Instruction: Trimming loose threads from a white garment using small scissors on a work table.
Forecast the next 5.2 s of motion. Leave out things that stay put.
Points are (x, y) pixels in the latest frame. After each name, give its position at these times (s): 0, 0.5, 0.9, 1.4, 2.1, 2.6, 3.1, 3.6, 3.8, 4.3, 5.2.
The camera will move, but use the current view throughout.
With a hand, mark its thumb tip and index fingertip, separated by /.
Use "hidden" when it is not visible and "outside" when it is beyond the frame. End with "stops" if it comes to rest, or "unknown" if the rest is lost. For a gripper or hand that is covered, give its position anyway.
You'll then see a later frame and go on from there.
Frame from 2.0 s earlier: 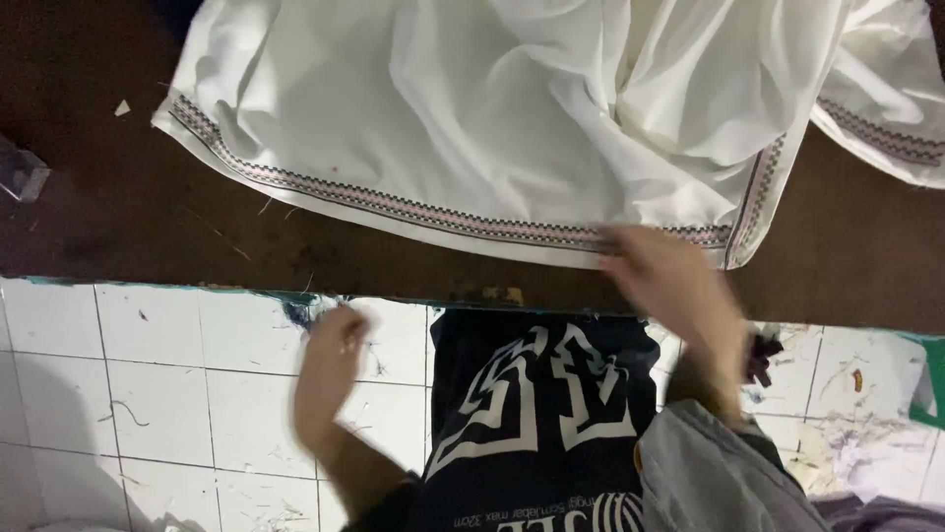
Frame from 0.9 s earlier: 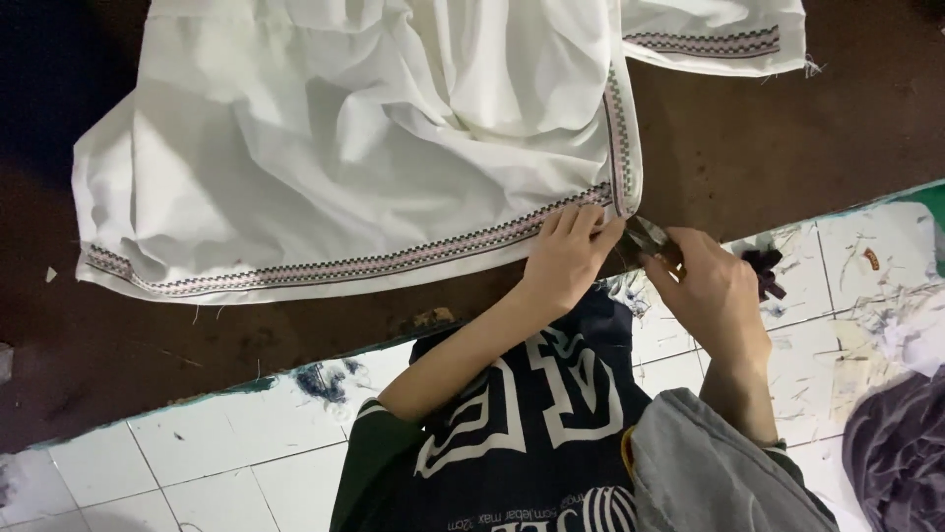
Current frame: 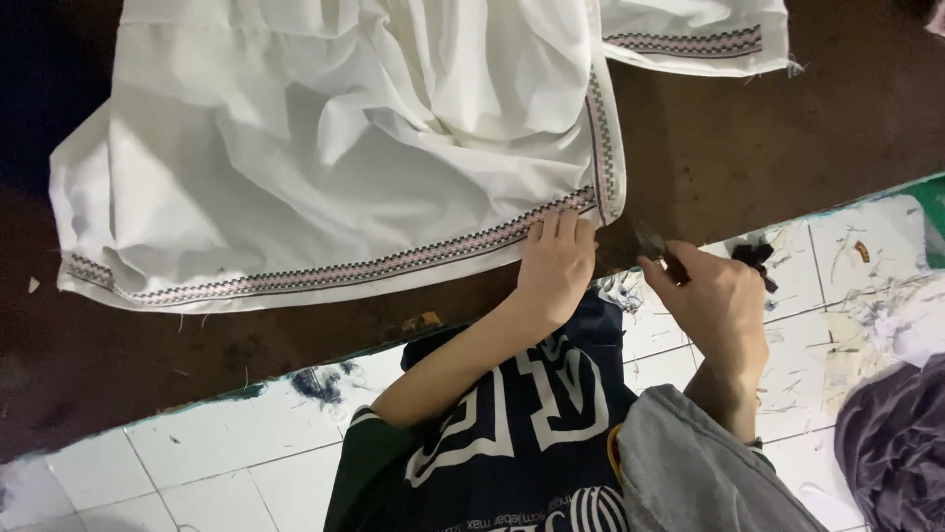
white garment with patterned trim: (381, 121) (382, 121) (384, 119) (385, 118) (383, 118) (383, 119) (377, 112) (406, 91) (442, 78) (467, 84) (452, 100)
small thread snip scissors: (660, 253) (671, 242) (629, 250) (655, 255) (629, 250) (618, 246) (696, 185) (692, 165) (691, 157) (688, 141) (493, 240)
left hand: (598, 242)/(581, 233) (592, 231)/(582, 233) (590, 231)/(576, 231) (599, 223)/(581, 227) (586, 227)/(584, 227) (592, 227)/(586, 224) (675, 376)/(674, 352) (361, 251)/(316, 228) (303, 288)/(266, 272) (276, 303)/(228, 303) (452, 236)/(461, 230)
right hand: (645, 268)/(668, 258) (653, 254)/(674, 260) (630, 273)/(648, 260) (641, 269)/(664, 259) (623, 266)/(644, 254) (617, 264)/(633, 269) (680, 202)/(704, 171) (725, 82)/(749, 113) (733, 91)/(752, 103) (655, 140)/(670, 124) (500, 255)/(503, 238)

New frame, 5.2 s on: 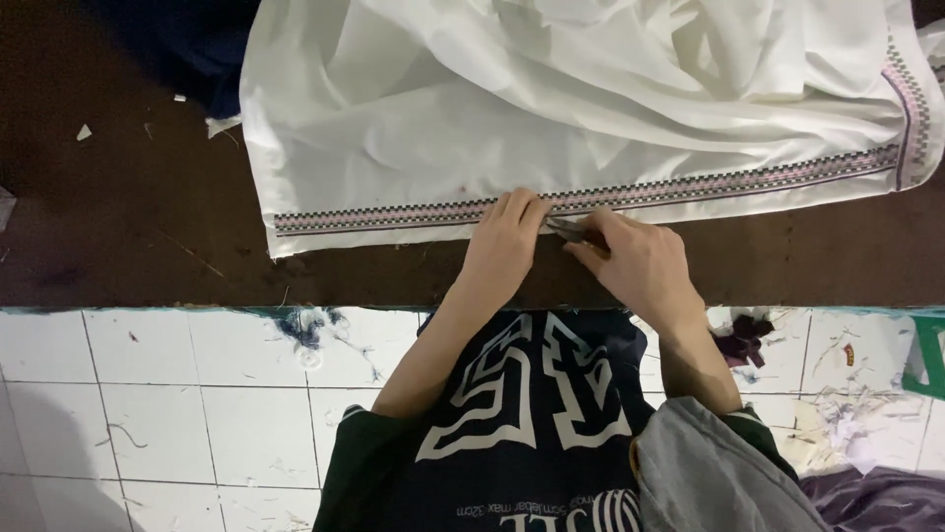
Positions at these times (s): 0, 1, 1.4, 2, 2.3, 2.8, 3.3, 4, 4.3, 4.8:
white garment with patterned trim: (591, 81) (558, 89) (547, 93) (552, 87) (550, 62) (571, 54) (559, 73) (558, 84) (565, 74) (572, 72)
small thread snip scissors: (576, 232) (514, 239) (481, 235) (484, 235) (598, 188) (643, 204) (648, 199) (489, 253) (502, 253) (474, 255)
left hand: (535, 216)/(546, 213) (453, 237)/(451, 227) (452, 230)/(450, 231) (456, 229)/(454, 229) (260, 290)/(264, 295) (483, 197)/(482, 201) (428, 280)/(412, 270) (459, 262)/(454, 263) (458, 255)/(456, 258) (455, 269)/(455, 271)
right hand: (578, 249)/(586, 234) (513, 250)/(519, 236) (490, 247)/(500, 238) (491, 248)/(502, 238) (567, 212)/(600, 176) (606, 217)/(648, 199) (619, 207)/(636, 182) (489, 263)/(499, 244) (500, 269)/(509, 245) (478, 264)/(488, 256)

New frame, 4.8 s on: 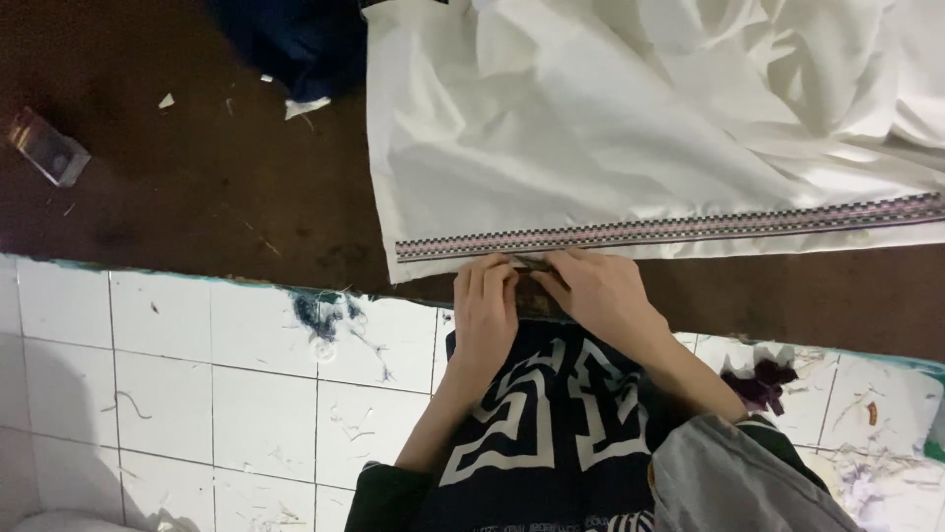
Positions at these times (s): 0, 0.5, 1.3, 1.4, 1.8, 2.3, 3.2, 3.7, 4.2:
white garment with patterned trim: (664, 96) (646, 87) (638, 94) (640, 93) (642, 94) (636, 92) (657, 80) (659, 85) (659, 88)
small thread snip scissors: (534, 265) (710, 231) (439, 238) (435, 238) (444, 226) (455, 223) (488, 241) (523, 212) (543, 198)
left hand: (514, 276)/(516, 278) (374, 307)/(358, 285) (403, 286)/(402, 292) (405, 288)/(407, 291) (415, 255)/(413, 246) (399, 243)/(415, 252) (426, 254)/(442, 255) (481, 256)/(467, 232) (464, 234)/(476, 229)
right hand: (538, 274)/(548, 268) (680, 231)/(703, 210) (424, 242)/(421, 247) (421, 249)/(421, 247) (428, 234)/(426, 236) (442, 231)/(434, 208) (481, 251)/(480, 217) (494, 217)/(492, 223) (512, 206)/(506, 211)

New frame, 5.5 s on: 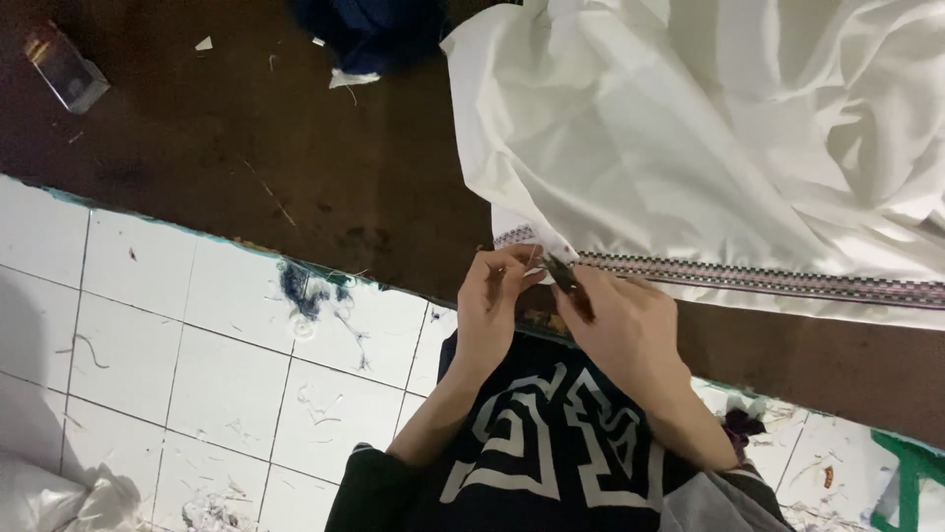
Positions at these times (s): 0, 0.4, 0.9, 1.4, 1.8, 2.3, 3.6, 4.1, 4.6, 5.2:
white garment with patterned trim: (709, 126) (720, 128) (745, 116) (769, 120) (752, 118) (738, 153) (740, 156) (746, 123) (747, 130) (749, 139)
small thread snip scissors: (564, 278) (559, 273) (551, 269) (597, 257) (597, 254) (820, 438) hidden hidden hidden (734, 216)
left hand: (516, 266)/(522, 272) (508, 270)/(517, 276) (516, 275)/(524, 283) (518, 290)/(517, 288) (425, 310)/(418, 262) (461, 270)/(478, 239) (306, 193)/(330, 215) (384, 171)/(378, 195) (556, 250)/(556, 224) (630, 265)/(629, 261)
right hand: (558, 290)/(575, 279) (573, 282)/(572, 279) (554, 283)/(560, 271) (569, 248)/(572, 245) (565, 242)/(562, 248) (798, 422)/(779, 427) (902, 350)/(899, 342) unknown

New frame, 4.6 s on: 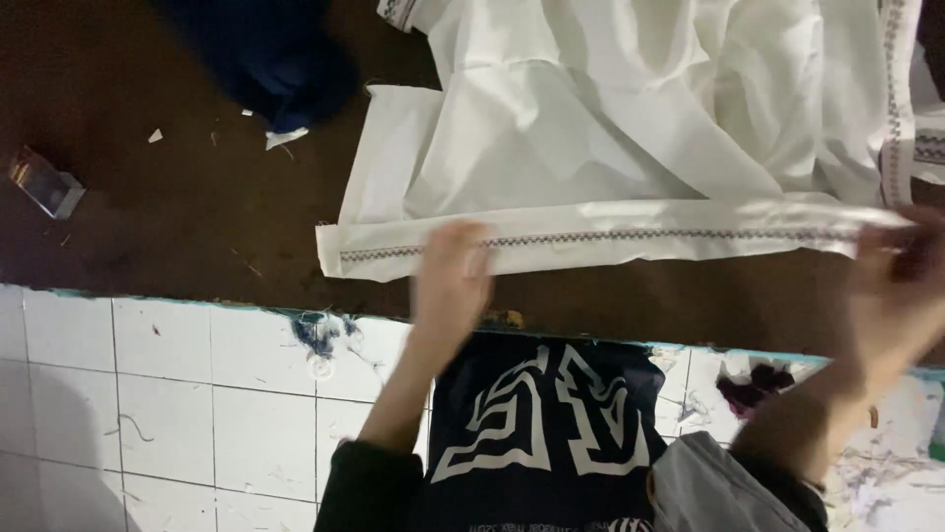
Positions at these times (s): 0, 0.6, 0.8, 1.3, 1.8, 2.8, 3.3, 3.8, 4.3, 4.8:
white garment with patterned trim: (646, 104) (652, 111) (652, 106) (656, 109) (653, 111) (643, 120) (659, 124) (623, 119) (640, 92) (637, 99)
small thread snip scissors: hidden (662, 183) (659, 180) (659, 179) (667, 190) (758, 186) (890, 247) outside hidden hidden
left hand: (492, 252)/(486, 229) (573, 250)/(570, 247) (562, 255)/(560, 257) (556, 273)/(557, 274) (658, 250)/(653, 227) (722, 386)/(782, 382) (523, 277)/(518, 223) (404, 227)/(395, 181) (333, 253)/(291, 228) (415, 248)/(411, 229)

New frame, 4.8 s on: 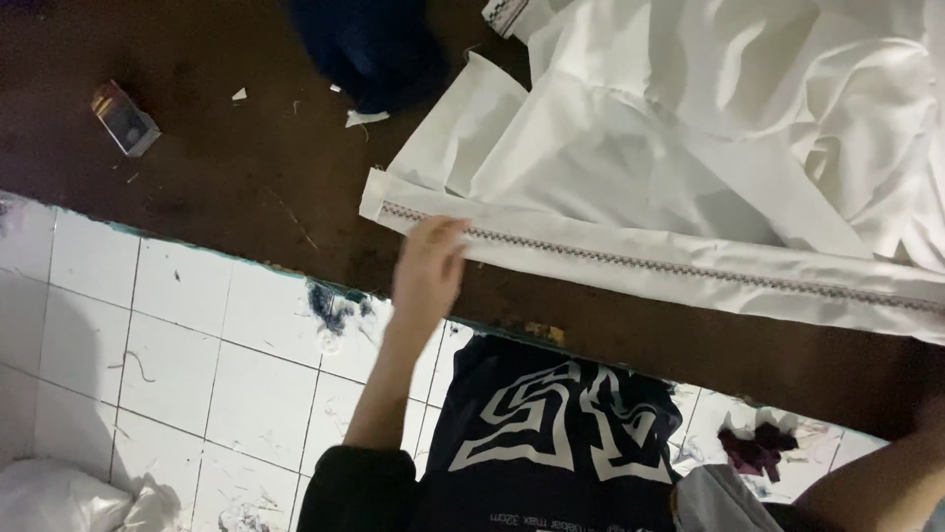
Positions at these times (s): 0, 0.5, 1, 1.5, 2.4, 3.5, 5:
white garment with patterned trim: (718, 142) (715, 150) (708, 152) (709, 146) (714, 144) (711, 149) (724, 169)
small thread snip scissors: hidden hidden (543, 250) (527, 243) (544, 238) (550, 224) (544, 290)
left hand: (466, 246)/(466, 228) (504, 242)/(512, 234) (502, 239)/(499, 239) (498, 238)/(497, 240) (500, 240)/(494, 239) (497, 230)/(491, 230) (494, 289)/(500, 273)

